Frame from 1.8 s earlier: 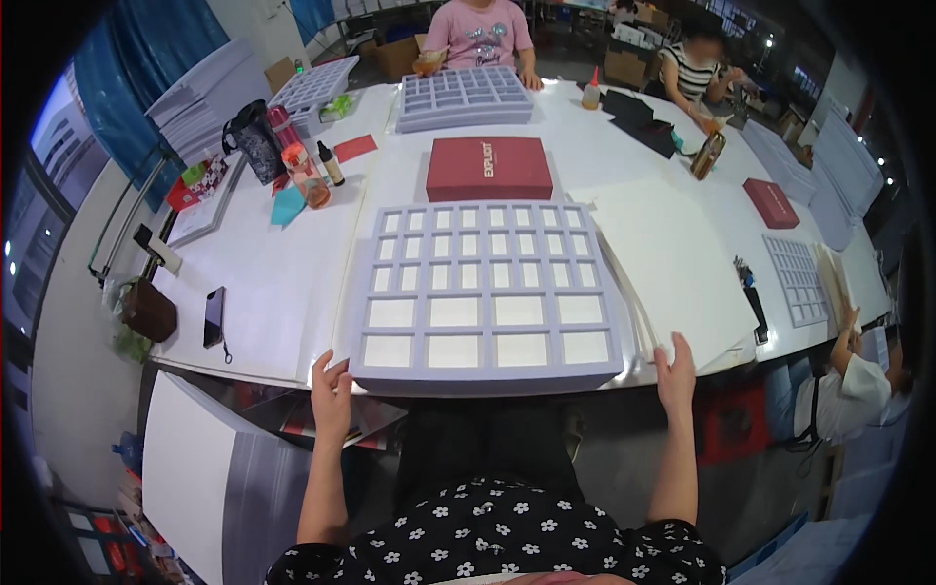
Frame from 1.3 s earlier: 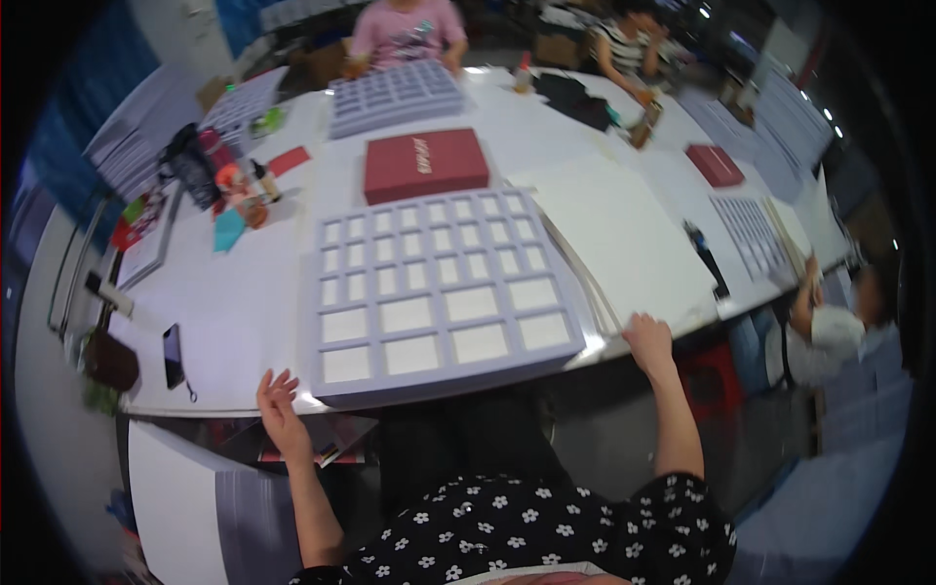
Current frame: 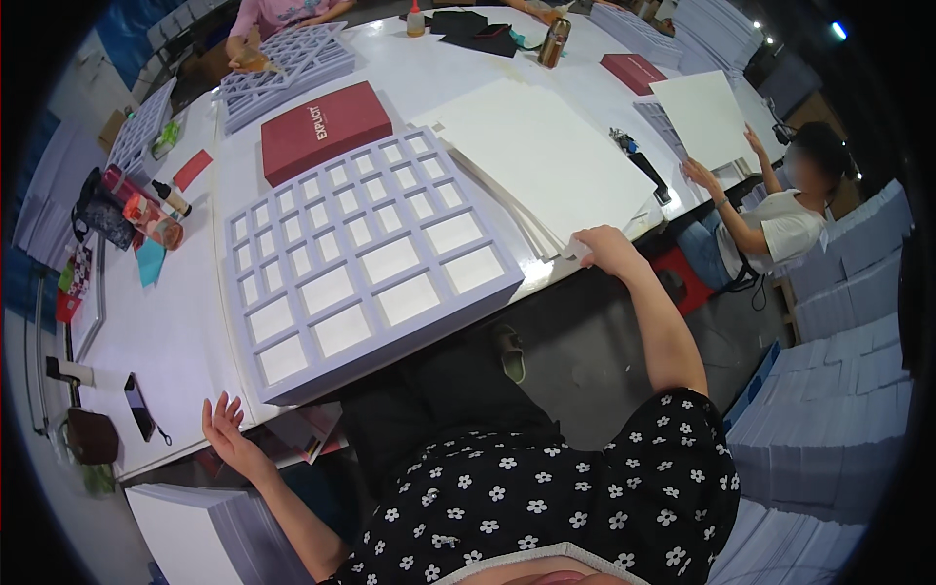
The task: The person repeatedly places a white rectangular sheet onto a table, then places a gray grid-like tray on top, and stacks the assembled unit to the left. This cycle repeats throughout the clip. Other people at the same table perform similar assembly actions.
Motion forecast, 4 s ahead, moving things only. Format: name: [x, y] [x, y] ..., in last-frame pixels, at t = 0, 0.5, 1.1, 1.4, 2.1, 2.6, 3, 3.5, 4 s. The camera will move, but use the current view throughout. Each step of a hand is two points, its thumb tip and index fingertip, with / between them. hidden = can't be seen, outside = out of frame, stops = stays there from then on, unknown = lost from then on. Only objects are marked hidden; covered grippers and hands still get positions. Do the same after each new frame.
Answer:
large white sheet: [544, 158] [542, 143] [577, 159] [586, 85] [331, 220] [338, 243] [344, 242] [337, 240] [332, 246]
left hand: [214, 418]/[208, 399] [208, 420]/[205, 401] [203, 404]/[204, 382] [200, 404]/[206, 380] [229, 366]/[215, 341] [235, 374]/[217, 350] [238, 373]/[220, 351] stops
right hand: [584, 263]/[579, 240] [639, 229]/[635, 218] [654, 242]/[651, 239] [623, 199]/[615, 196] [508, 228]/[504, 216] [506, 262]/[496, 228] [506, 264]/[495, 229] [503, 265]/[498, 231] [491, 325]/[487, 281]

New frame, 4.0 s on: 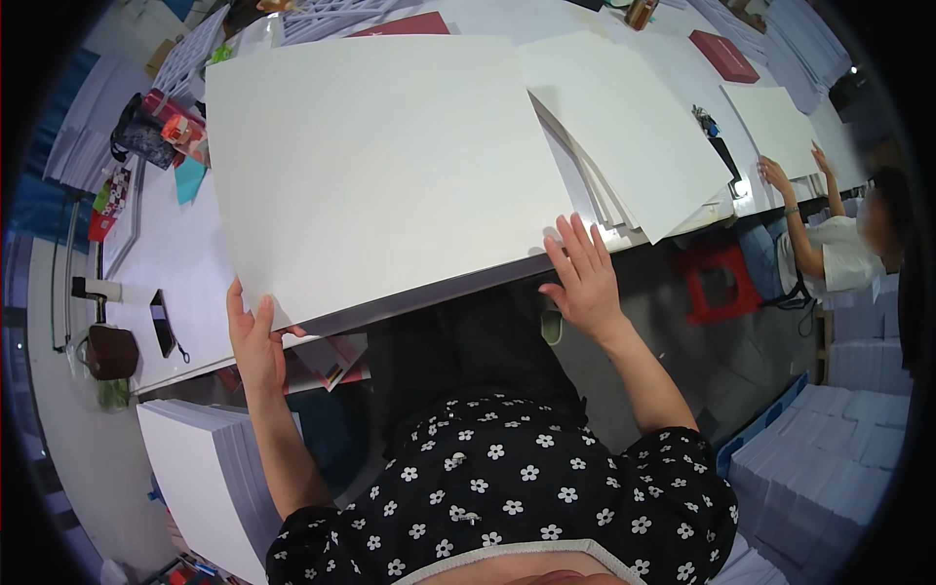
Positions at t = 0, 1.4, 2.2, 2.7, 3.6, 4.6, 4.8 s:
large white sheet: [380, 173] [356, 200] [350, 218] [346, 219] [432, 190] [419, 177] [405, 183]
left hand: [268, 295]/[252, 270] [280, 296]/[265, 267] [283, 292]/[278, 262] [291, 292]/[282, 263] [278, 301]/[267, 266] [285, 299]/[284, 262] [287, 304]/[282, 267]
right hand: [541, 284]/[547, 236] [489, 301]/[475, 264] [488, 295]/[479, 261] [489, 293]/[480, 259] [552, 260]/[571, 227] [492, 84]/[495, 83] [495, 85]/[494, 82]

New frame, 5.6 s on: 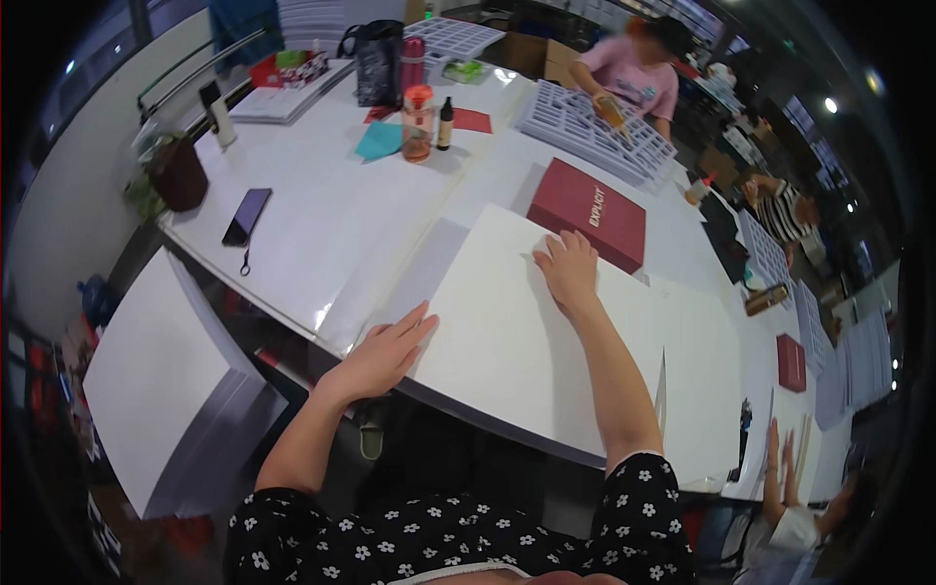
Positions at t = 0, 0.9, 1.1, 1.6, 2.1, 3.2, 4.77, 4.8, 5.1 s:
stack of gray grid trays: [505, 429] [505, 429] [505, 429] [505, 420] [499, 470] [462, 482] [153, 449] stops
large white sheet: [534, 333] [534, 333] [534, 333] [543, 338] [532, 377] [499, 388] [112, 362] stops
left hand: [413, 351]/[432, 320] [420, 342]/[420, 314] [415, 335]/[422, 313] [400, 313]/[411, 309] [403, 356]/[404, 359] [376, 361]/[382, 337] [168, 420]/[146, 425] [215, 420]/[184, 422] [467, 314]/[447, 313]
right hand: [536, 254]/[549, 237] [447, 385]/[432, 344] [507, 387]/[498, 343] [666, 403]/[649, 401] [665, 431]/[637, 421] [655, 437]/[628, 424] [581, 330]/[596, 319] [582, 341]/[598, 329] [586, 376]/[602, 361]

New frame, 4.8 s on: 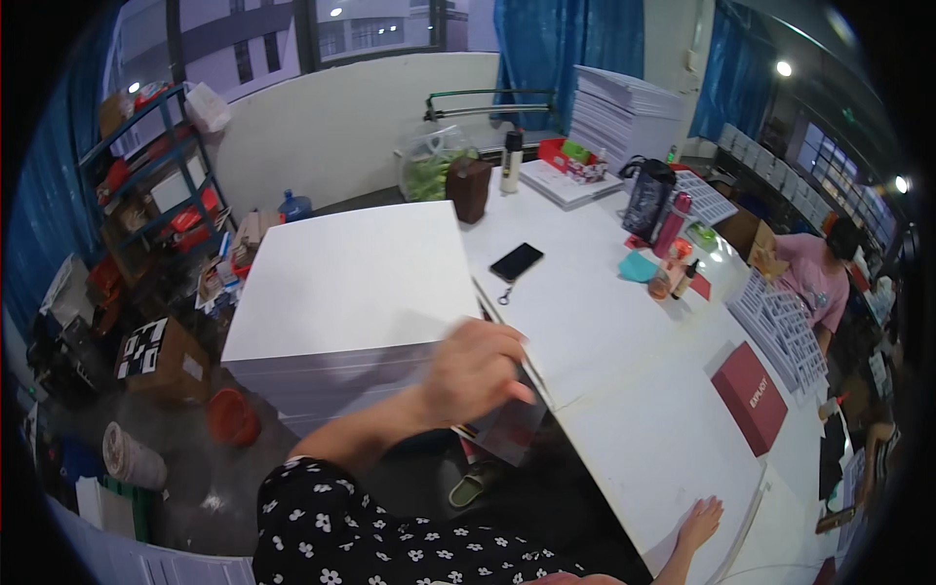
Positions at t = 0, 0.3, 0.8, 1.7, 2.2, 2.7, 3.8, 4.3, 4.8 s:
gray grid tray: [780, 320] [780, 320] [780, 320] [780, 320] [780, 320] [780, 320] [784, 391] [787, 397] [727, 496]
left hand: [526, 383]/[499, 368] [670, 426]/[657, 419] [662, 459]/[648, 456] [655, 477]/[679, 444] [667, 469]/[675, 445] [656, 487]/[676, 458] [663, 476]/[668, 462] [664, 475]/[667, 464] [604, 572]/[616, 568]
right hand: [703, 500]/[718, 497] [690, 529]/[707, 522] [681, 530]/[700, 523] [656, 484]/[658, 482] [663, 490]/[669, 484] [663, 488]/[664, 483] [727, 433]/[752, 389] [727, 434]/[754, 388] [629, 539]/[662, 488]

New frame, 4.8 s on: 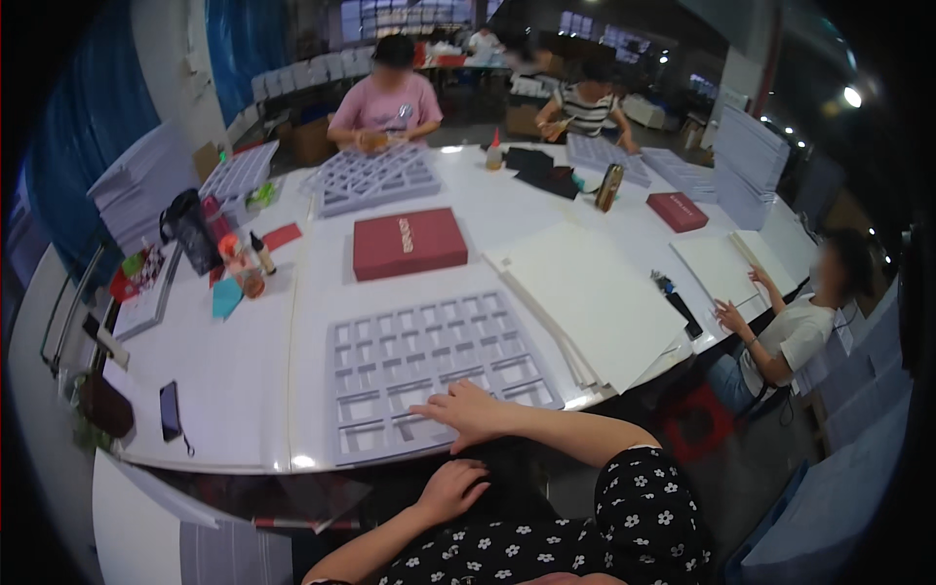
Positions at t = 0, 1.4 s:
left hand: [484, 483]/[484, 471] [416, 473]/[419, 465]
right hand: [458, 448]/[413, 403] [645, 383]/[659, 377]

